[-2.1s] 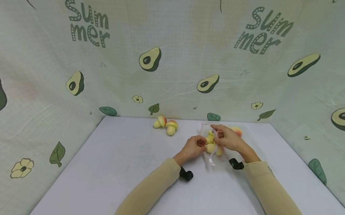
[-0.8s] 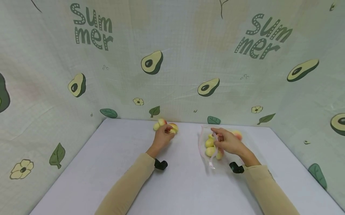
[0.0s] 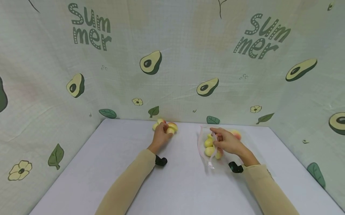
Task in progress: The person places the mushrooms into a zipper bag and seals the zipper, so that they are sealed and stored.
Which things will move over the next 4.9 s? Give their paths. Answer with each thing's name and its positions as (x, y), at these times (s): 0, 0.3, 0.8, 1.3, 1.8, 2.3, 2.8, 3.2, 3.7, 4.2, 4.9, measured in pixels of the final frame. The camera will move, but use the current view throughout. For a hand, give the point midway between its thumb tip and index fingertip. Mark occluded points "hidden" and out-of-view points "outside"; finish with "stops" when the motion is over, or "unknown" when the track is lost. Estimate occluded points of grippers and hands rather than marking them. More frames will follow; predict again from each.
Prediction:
yellow mushroom with red-tipped cap: (172, 128) (172, 128) (172, 129) (173, 130) (180, 132) (186, 138) (192, 145) (195, 146) (198, 148) (202, 149) (207, 151)
left hand: (170, 132) (170, 131) (171, 129) (171, 130) (178, 133) (184, 139) (191, 146) (194, 147) (197, 148) (201, 149) (207, 151)

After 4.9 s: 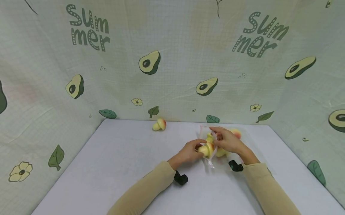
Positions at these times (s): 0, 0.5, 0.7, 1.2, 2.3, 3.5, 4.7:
yellow mushroom with red-tipped cap: (206, 150) (207, 149) (208, 149) (211, 150) (216, 151) stops
left hand: (206, 150) (205, 151) (206, 152) (209, 152) (212, 152) (182, 141) (157, 125)

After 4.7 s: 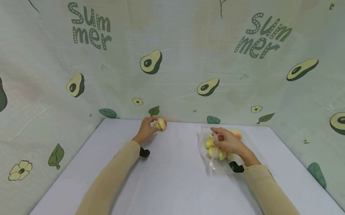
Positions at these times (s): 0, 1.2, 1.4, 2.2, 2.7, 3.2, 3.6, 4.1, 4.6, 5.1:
yellow mushroom with red-tipped cap: (160, 124) (163, 125) (164, 125) (174, 133) (181, 138) (184, 142) (186, 144) (192, 147) (196, 149) (199, 150)
left hand: (158, 125) (162, 125) (162, 125) (173, 133) (179, 138) (183, 142) (185, 144) (191, 147) (196, 149) (200, 150)

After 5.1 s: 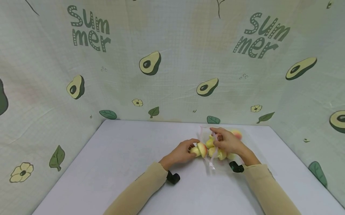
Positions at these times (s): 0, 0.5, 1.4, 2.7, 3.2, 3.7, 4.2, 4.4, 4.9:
yellow mushroom with red-tipped cap: (199, 150) (203, 151) (207, 151) (210, 151) (211, 151) (213, 152) (215, 152) stops
left hand: (200, 150) (204, 151) (208, 150) (208, 154) (207, 153) (210, 153) stops

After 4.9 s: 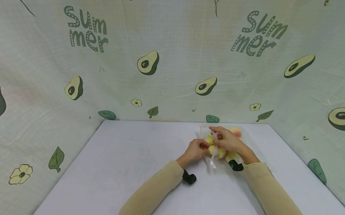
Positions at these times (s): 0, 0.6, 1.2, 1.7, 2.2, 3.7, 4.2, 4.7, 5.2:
left hand: (211, 151) (212, 151) (212, 152) (206, 149) (205, 152) (212, 167) (215, 171) (215, 170) (211, 162)
right hand: (213, 136) (214, 136) (214, 135) (213, 135) (211, 137) (209, 138) (214, 144) (216, 150) (218, 156)

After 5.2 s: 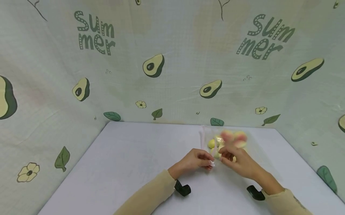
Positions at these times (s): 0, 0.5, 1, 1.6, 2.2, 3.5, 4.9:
right hand: (223, 160) (222, 168) (222, 171) (221, 172) (220, 168) (221, 165) (221, 164)

